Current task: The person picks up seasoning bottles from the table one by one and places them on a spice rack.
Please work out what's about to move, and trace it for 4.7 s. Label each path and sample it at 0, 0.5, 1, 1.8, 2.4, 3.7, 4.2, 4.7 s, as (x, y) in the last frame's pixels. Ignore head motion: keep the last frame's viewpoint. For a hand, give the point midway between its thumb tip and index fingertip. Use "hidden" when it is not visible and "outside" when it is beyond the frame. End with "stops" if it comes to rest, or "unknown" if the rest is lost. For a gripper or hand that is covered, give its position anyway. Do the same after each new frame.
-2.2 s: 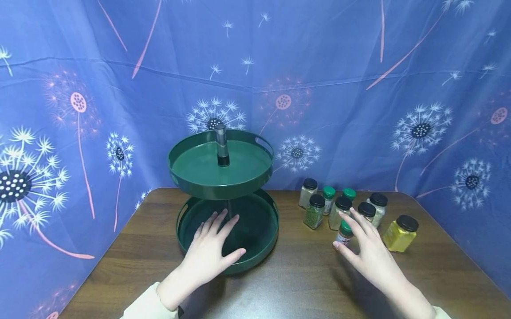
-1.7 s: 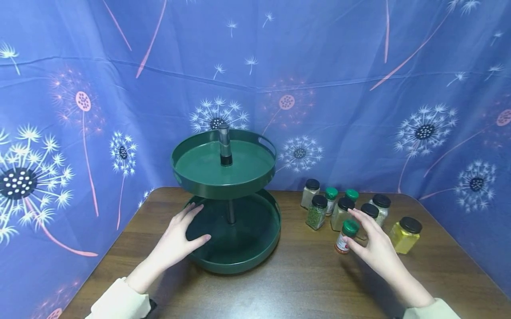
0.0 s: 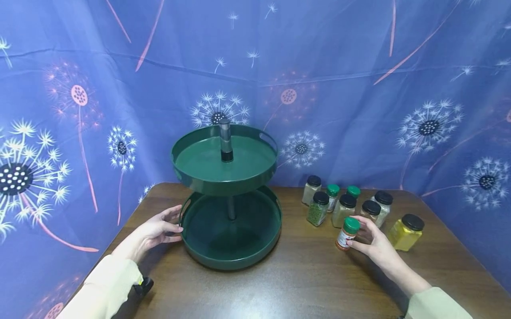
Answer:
small green-capped spice bottle with red and white label: (347, 233) (348, 233) (346, 229) (342, 228) (334, 213) (294, 192) (279, 187) (270, 189)
right hand: (355, 231) (354, 231) (352, 229) (348, 226) (341, 213) (299, 189) (284, 184) (275, 184)

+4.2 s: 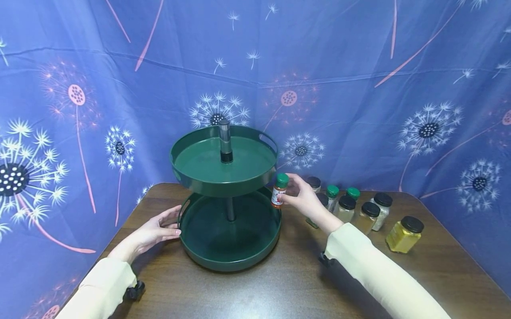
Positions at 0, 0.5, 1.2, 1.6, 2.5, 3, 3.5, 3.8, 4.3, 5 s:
small green-capped spice bottle with red and white label: (279, 191) (270, 192) (261, 197) stops
right hand: (285, 187) (275, 186) (265, 189) (262, 191) (266, 186) (273, 190) (287, 187) (297, 188) (312, 196) (323, 200)

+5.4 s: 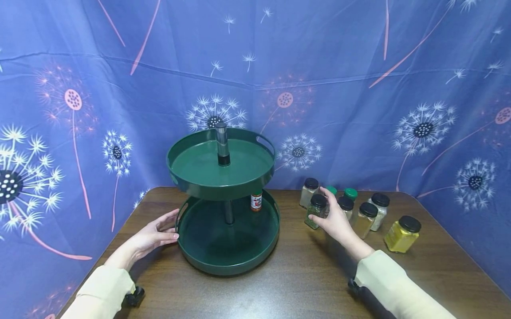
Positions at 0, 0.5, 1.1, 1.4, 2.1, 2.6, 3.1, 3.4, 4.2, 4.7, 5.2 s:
black-lidded jar of green herbs: (315, 212) (315, 210) (314, 209) (314, 209) (313, 210) (312, 206) (304, 199) (299, 197) (281, 191) (272, 194) (268, 201)
right hand: (322, 203) (321, 206) (321, 206) (321, 206) (321, 207) (319, 203) (312, 196) (307, 193) (288, 187) (279, 188) (274, 196)

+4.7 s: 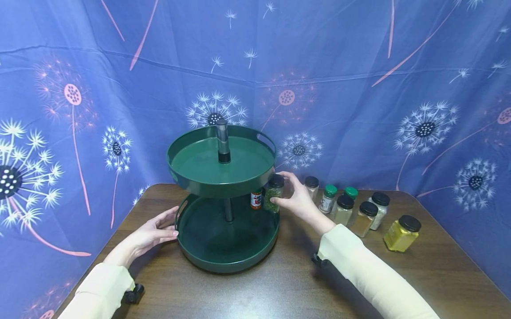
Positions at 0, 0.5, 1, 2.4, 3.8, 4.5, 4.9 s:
black-lidded jar of green herbs: (273, 193) (269, 200) (268, 202) (269, 205) stops
right hand: (279, 187) (275, 195) (274, 198) (275, 201) (306, 194) (328, 198) (348, 200)

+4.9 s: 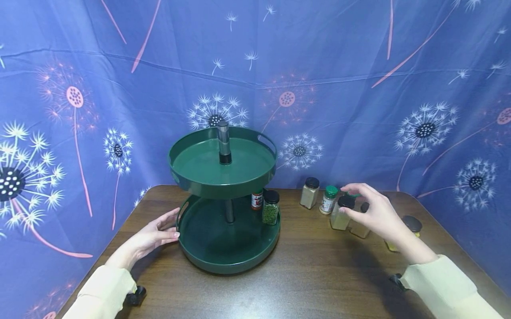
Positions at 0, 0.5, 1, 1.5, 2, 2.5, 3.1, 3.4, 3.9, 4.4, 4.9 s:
black-lidded jar of yellow powder: (406, 232) (406, 232) (406, 232) (406, 232) (406, 232) (399, 233) (399, 233) (399, 232) (399, 232) (399, 230) (391, 224)
right hand: (348, 201) (369, 206) (389, 208) (407, 210) (416, 216) (417, 222) (411, 227) (412, 227) (410, 227) (411, 225) (405, 217)

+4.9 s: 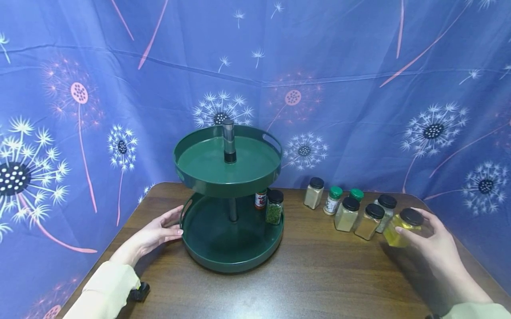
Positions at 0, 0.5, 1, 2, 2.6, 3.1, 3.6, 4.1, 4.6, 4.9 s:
black-lidded jar of yellow powder: (403, 228) (395, 222) (388, 218) (356, 210) (334, 206) (318, 205) (306, 206) (292, 207) (279, 212) (273, 214)
right hand: (412, 220) (405, 214) (398, 211) (364, 201) (340, 198) (324, 197) (311, 198) (296, 199) (282, 205) (276, 209)

